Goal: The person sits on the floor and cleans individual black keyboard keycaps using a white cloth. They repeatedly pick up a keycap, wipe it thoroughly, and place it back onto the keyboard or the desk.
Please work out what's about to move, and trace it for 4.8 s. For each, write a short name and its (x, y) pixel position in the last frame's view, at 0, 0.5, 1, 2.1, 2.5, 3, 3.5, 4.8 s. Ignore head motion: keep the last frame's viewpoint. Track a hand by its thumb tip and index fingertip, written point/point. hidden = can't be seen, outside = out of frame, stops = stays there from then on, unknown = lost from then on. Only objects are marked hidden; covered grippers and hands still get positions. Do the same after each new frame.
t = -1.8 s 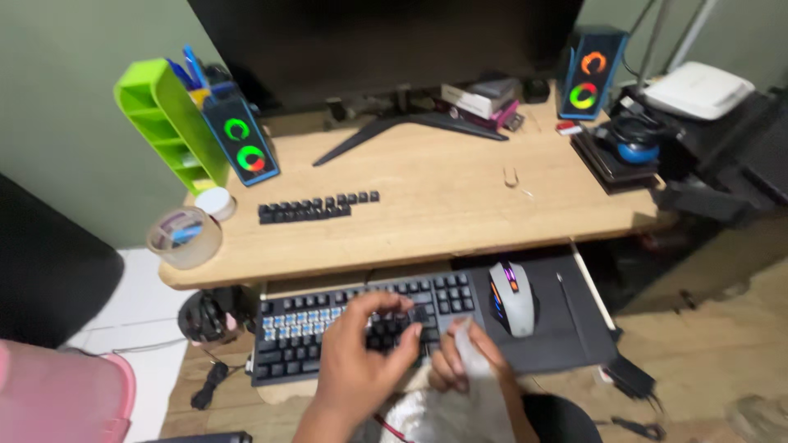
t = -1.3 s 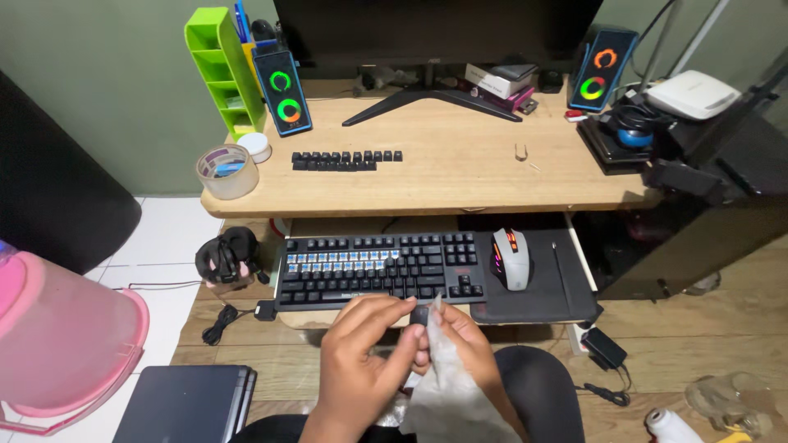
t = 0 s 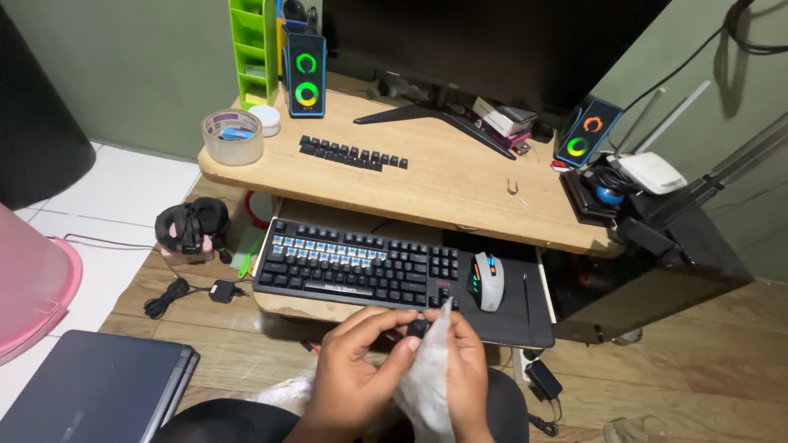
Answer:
white cloth: (427, 375) (430, 383) (432, 374) (427, 364) (433, 347) (421, 348) (445, 344) (442, 359)
black keycap: (417, 327) (418, 324) (427, 324) (416, 307) (427, 306) (422, 293) (432, 305) (441, 315)
left hand: (411, 344)/(414, 317) (414, 336)/(415, 315) (425, 334)/(429, 316) (413, 315)/(415, 302) (426, 317)/(427, 306) (424, 308)/(422, 281) (429, 316)/(434, 300) (442, 319)/(443, 304)
right hand: (444, 324)/(428, 317) (433, 331)/(419, 335) (444, 326)/(432, 335) (425, 322)/(425, 327) (444, 300)/(436, 317) (443, 299)/(424, 297) (444, 303)/(444, 317) (450, 309)/(435, 312)

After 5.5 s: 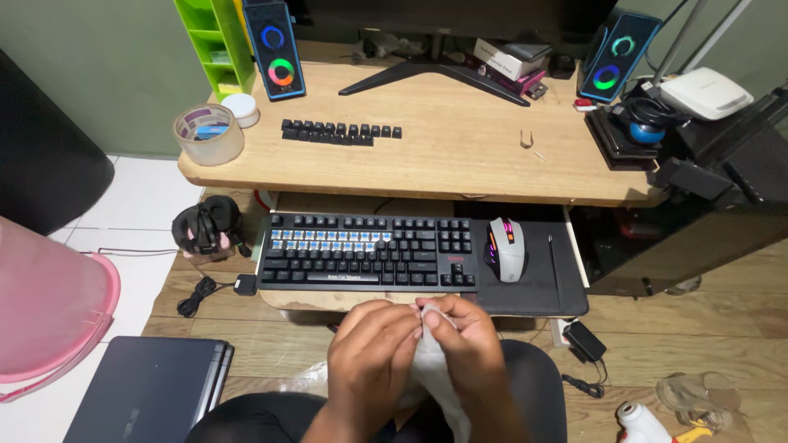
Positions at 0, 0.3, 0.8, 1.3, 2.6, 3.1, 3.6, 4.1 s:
white cloth: (431, 365) (431, 358) (430, 358) (414, 355) (426, 341) (419, 332) (377, 274) (373, 286)
black keycap: (420, 314) (417, 308) (411, 305) (400, 307) hidden (374, 239) stops
left hand: (415, 328)/(415, 316) (409, 313)/(410, 310) (400, 309)/(403, 303) (402, 319)/(398, 299) (376, 256)/(378, 237) (410, 306)/(410, 305) (373, 235)/(362, 238) (373, 241)/(359, 240)
right hand: (430, 315)/(421, 312) (434, 304)/(419, 312) (423, 312)/(416, 306) (411, 312)/(402, 312) (422, 299)/(416, 299) (416, 298)/(409, 298) (382, 273)/(389, 256) (373, 272)/(385, 264)

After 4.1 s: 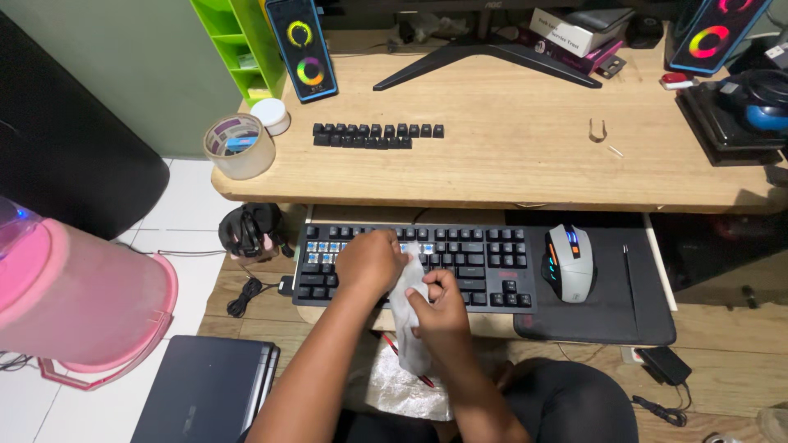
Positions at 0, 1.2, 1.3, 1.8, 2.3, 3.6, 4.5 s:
white cloth: (410, 308) (482, 361) (481, 356) (499, 338) (500, 357) (482, 391) (484, 402)
black keycap: (406, 143) (417, 141) (414, 139) (453, 212) (474, 297) (465, 331) (461, 340)
left hand: (410, 258)/(394, 257) (418, 149)/(420, 137) (421, 151)/(421, 141) (458, 223)/(447, 201) (481, 321)/(481, 286) (461, 356)/(462, 323) (463, 374)/(458, 348)
right hand: (410, 291)/(424, 282) (481, 349)/(474, 346) (482, 346)/(475, 343) (496, 292)/(485, 298) (491, 293)/(473, 299) (494, 330)/(466, 333) (477, 337)/(455, 346)

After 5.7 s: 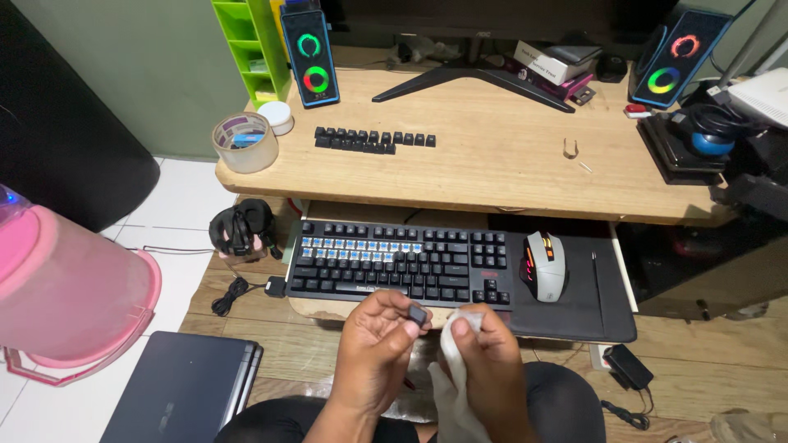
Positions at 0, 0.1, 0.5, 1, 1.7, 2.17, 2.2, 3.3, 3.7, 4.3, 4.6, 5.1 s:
white cloth: (456, 379) (455, 381) (458, 375) (469, 369) (475, 371) (470, 382) (471, 383) (464, 380) (464, 374) (457, 368) (450, 376) (454, 374)
black keycap: (417, 314) (423, 317) (437, 324) (447, 321) (436, 319) (452, 321) (453, 321) (457, 321) (456, 322) (443, 312) stops
left hand: (412, 325)/(410, 300) (416, 329)/(414, 307) (429, 333)/(429, 318) (442, 330)/(444, 317) (436, 332)/(428, 302) (448, 331)/(451, 305) (448, 331)/(450, 304) (452, 335)/(443, 319) (450, 336)/(449, 318) (436, 332)/(436, 316) (434, 323)/(437, 306) (436, 331)/(435, 313)
right hand: (459, 323)/(450, 325) (459, 323)/(452, 327) (452, 316)/(436, 325) (459, 313)/(443, 319) (490, 296)/(473, 310) (479, 315)/(458, 327) (479, 315)/(457, 326) (482, 314)/(460, 306) (474, 312)/(453, 308) (454, 318)/(441, 307) (460, 308)/(440, 301) (452, 315)/(439, 311)

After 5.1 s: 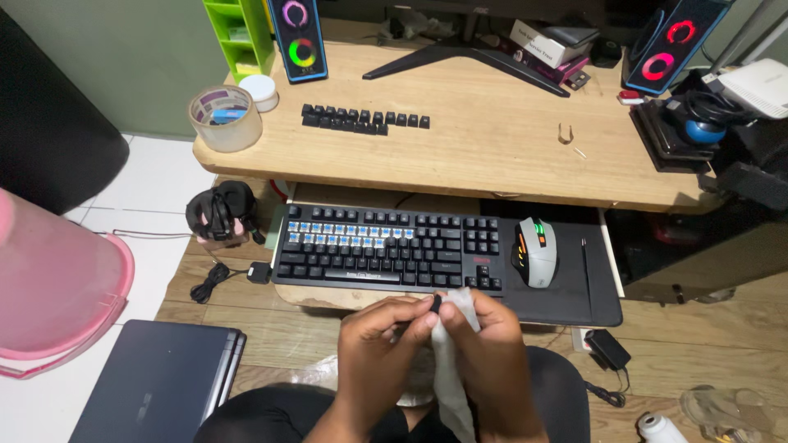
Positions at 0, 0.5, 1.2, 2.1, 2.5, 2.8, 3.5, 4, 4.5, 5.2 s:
white cloth: (449, 363) (425, 362) (436, 365) (435, 362) (429, 365) (430, 361) (438, 329) (443, 312) (424, 317) (484, 296)
black keycap: (436, 304) (414, 314) (379, 237) hidden hidden (377, 243) stops
left hand: (432, 321)/(431, 303) (413, 323)/(410, 306) (380, 237)/(380, 231) (369, 224)/(367, 224) (375, 213)/(373, 214) (402, 287)/(403, 284) (408, 282)/(406, 265) (417, 285)/(429, 289) (395, 276)/(404, 273) (377, 145)/(376, 127)
right hand: (448, 304)/(433, 300) (431, 310)/(419, 310) (432, 327)/(425, 328) (431, 329)/(421, 330) (427, 330)/(418, 329) (430, 320)/(422, 323) (449, 298)/(438, 292) (478, 290)/(473, 270) (463, 299)/(452, 287) (483, 275)/(477, 257)

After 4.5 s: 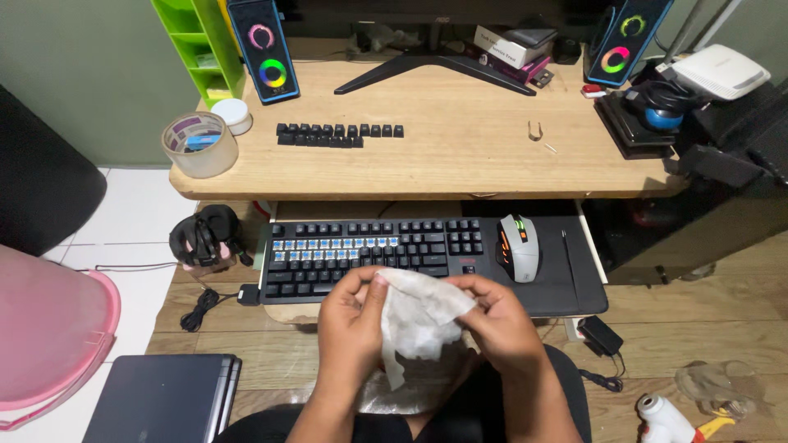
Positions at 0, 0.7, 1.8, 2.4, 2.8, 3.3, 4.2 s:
white cloth: (416, 317) (475, 293) (477, 310) (472, 338) (479, 345) (462, 350) (460, 348)
black keycap: (357, 141) (361, 146) (447, 279) (445, 300) (443, 320) (441, 302) (435, 303)
left hand: (384, 280)/(393, 277) (357, 156)/(355, 139) (461, 276)/(461, 256) (449, 307)/(446, 279) (453, 324)/(455, 307) (449, 309)/(445, 284) (442, 311)/(438, 283)
right hand: (453, 297)/(442, 286) (472, 272)/(465, 256) (455, 276)/(444, 264) (452, 311)/(447, 294) (459, 314)/(451, 298) (448, 322)/(440, 307) (449, 323)/(439, 314)

